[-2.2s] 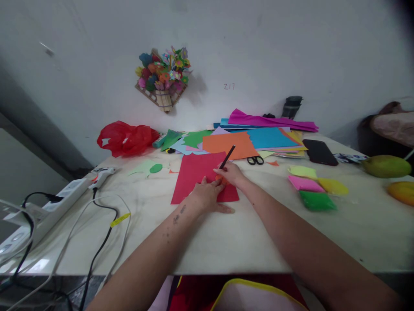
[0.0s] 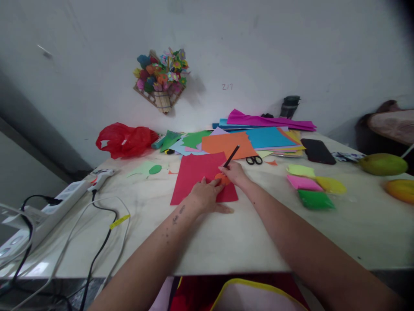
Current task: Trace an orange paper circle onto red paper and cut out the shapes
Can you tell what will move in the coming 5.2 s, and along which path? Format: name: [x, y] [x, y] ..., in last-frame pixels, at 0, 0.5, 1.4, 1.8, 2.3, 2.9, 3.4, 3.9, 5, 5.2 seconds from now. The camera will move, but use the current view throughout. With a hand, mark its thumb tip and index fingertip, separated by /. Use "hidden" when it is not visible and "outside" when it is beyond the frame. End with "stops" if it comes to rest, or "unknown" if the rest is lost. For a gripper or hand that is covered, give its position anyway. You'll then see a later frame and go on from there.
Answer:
black pencil: [230, 157] [231, 157] [234, 158] [235, 157] [236, 157] [236, 157] [236, 157] [236, 155] [243, 156] [240, 157]
right hand: [220, 167]/[221, 171] [220, 167]/[221, 170] [223, 167]/[224, 171] [224, 167]/[225, 171] [226, 168]/[225, 170] [226, 168]/[227, 170] [229, 168]/[227, 170] [230, 168]/[228, 170] [230, 168]/[229, 170] [229, 172]/[228, 171]

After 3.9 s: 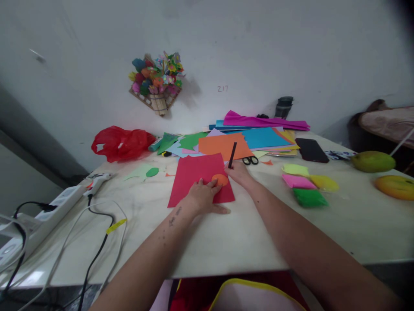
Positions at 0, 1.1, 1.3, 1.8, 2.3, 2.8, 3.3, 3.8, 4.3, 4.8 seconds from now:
left hand: [232, 215]/[222, 184] [232, 209]/[222, 186] [232, 209]/[223, 185] [231, 210]/[223, 184] [231, 209]/[222, 185] [231, 209]/[222, 185] [231, 209]/[223, 186] [230, 209]/[222, 185] [227, 200]/[221, 182] [217, 193]/[218, 171]
right hand: [227, 169]/[225, 171] [226, 169]/[225, 171] [225, 173]/[224, 172] [224, 176]/[223, 173] [224, 177]/[223, 174] [225, 176]/[224, 174] [226, 173]/[225, 172] [225, 169]/[226, 171] [222, 175]/[223, 177] [222, 180]/[220, 180]

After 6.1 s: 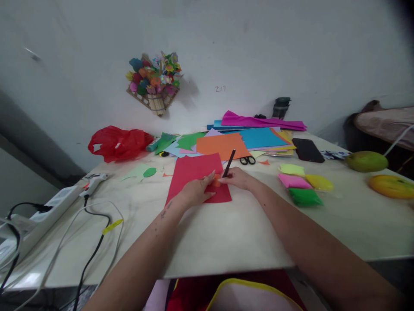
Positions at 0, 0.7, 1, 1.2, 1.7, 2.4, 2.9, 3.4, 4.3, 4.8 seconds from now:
black pencil: [228, 164] [230, 162] [231, 161] [234, 159] [224, 167] [222, 167] [223, 167] [223, 165] [224, 164] [241, 159]
right hand: [220, 181]/[218, 181] [222, 179]/[220, 179] [222, 177]/[221, 178] [220, 173]/[219, 174] [212, 181]/[212, 181] [211, 181]/[211, 181] [212, 181]/[212, 181] [213, 181]/[215, 182] [217, 181]/[217, 180] [223, 166]/[223, 169]

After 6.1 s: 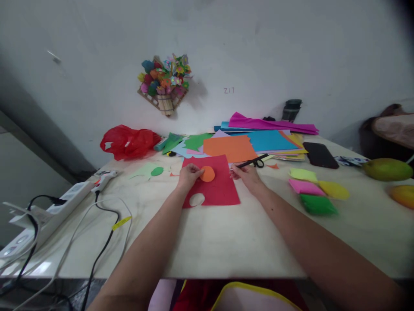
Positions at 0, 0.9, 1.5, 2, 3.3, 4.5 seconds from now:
black pencil: [250, 162] [249, 161] [248, 163] [228, 153] [225, 161] [220, 162]
left hand: [205, 170]/[198, 172] [203, 175]/[201, 175] [203, 177]/[201, 177] [203, 177]/[201, 177] [194, 169]/[194, 167] unknown
right hand: [231, 165]/[231, 168] [230, 168]/[231, 171] [229, 169]/[229, 171] [212, 158]/[212, 163] [208, 166]/[209, 170] [204, 168]/[204, 171]

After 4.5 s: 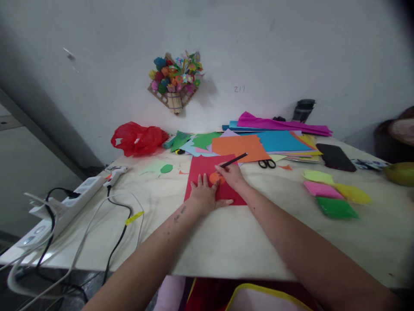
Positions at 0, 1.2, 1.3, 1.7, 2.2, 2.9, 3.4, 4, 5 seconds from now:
black pencil: [233, 161] [219, 162] stops
right hand: [216, 166]/[216, 170] [208, 171]/[212, 173] [208, 171]/[212, 173] [208, 171]/[212, 173] stops

